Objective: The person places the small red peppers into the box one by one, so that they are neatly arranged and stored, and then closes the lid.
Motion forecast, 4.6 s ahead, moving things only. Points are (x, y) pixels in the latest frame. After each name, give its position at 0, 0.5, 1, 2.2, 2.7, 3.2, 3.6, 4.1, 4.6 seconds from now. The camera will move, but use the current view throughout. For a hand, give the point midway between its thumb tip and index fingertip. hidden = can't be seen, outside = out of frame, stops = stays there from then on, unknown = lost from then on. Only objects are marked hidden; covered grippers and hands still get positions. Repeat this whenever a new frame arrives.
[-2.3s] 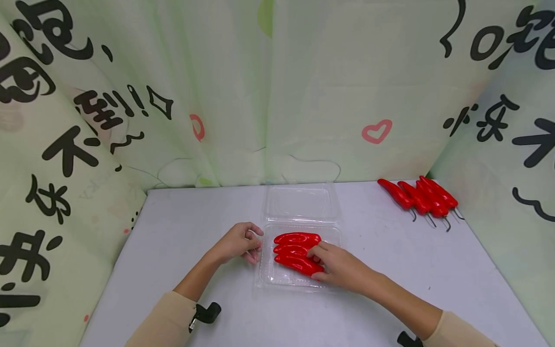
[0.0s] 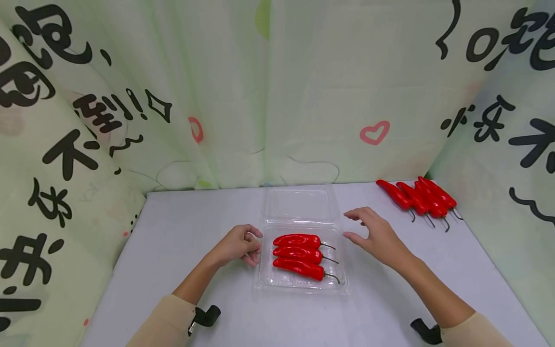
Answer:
red pepper: (395, 195) (395, 195) (395, 193) (390, 194) (392, 194) (394, 199) (387, 203) (374, 211) (354, 220)
right hand: (351, 224) (386, 204) (401, 197) (397, 199) (399, 199) (403, 205) (395, 210) (383, 217) (365, 224)

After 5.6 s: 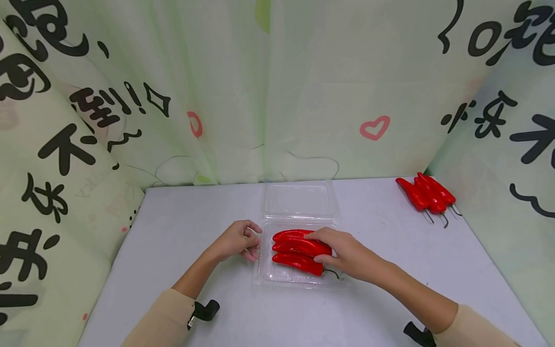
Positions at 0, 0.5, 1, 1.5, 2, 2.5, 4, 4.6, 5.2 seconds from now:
red pepper: (305, 248) (297, 261) (294, 269) (293, 273) stops
right hand: (317, 248) (311, 263) (307, 268) (306, 271) (314, 269) (316, 273) stops

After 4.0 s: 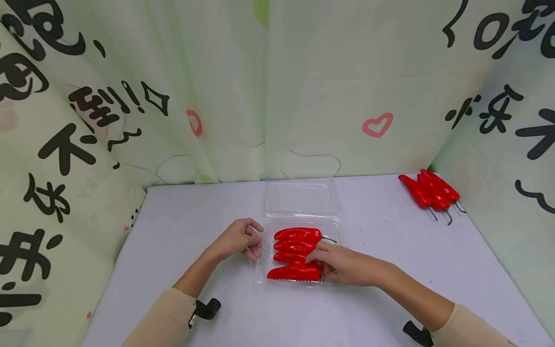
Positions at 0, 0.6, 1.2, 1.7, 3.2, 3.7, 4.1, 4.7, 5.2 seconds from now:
right hand: (321, 272) (321, 272) (320, 271) (320, 271) (325, 273) (326, 270) (338, 246) (383, 200) (418, 189)

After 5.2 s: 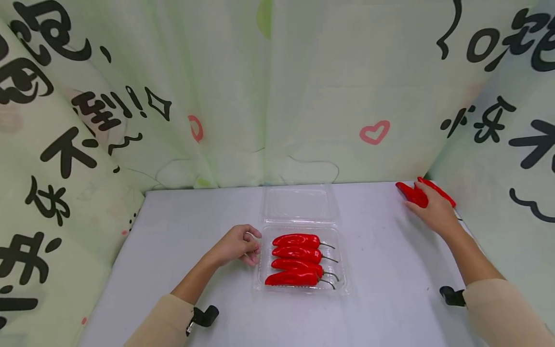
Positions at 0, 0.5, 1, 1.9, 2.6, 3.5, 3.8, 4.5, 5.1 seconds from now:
red pepper: (413, 195) (413, 195) (409, 196) (406, 196) (393, 202) (354, 210) (337, 217) (311, 227) (301, 234)
right hand: (415, 195) (418, 198) (414, 201) (414, 202) (402, 206) (367, 213) (350, 219) (324, 227) (317, 231)

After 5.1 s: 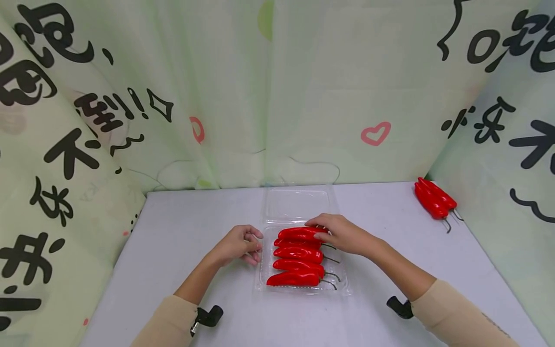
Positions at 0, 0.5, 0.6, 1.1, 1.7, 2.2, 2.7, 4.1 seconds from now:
right hand: (318, 232) (313, 236) (312, 236) (311, 237) (311, 238) (311, 238) (312, 237) (403, 197)

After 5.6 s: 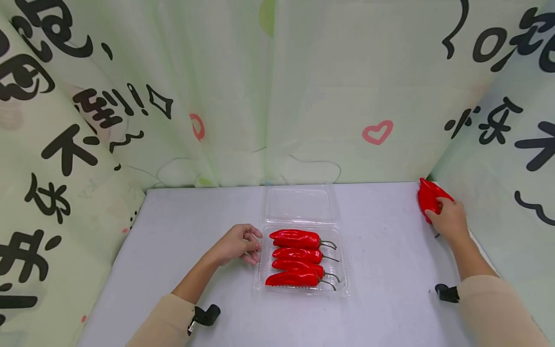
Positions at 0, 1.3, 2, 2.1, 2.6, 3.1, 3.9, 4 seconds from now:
plump red pepper: (428, 201) (416, 201) (392, 200) (386, 201) (360, 207) (334, 217) (310, 235) (308, 237)
right hand: (438, 207) (427, 205) (402, 205) (398, 206) (373, 210) (348, 220) (324, 235) (321, 237)

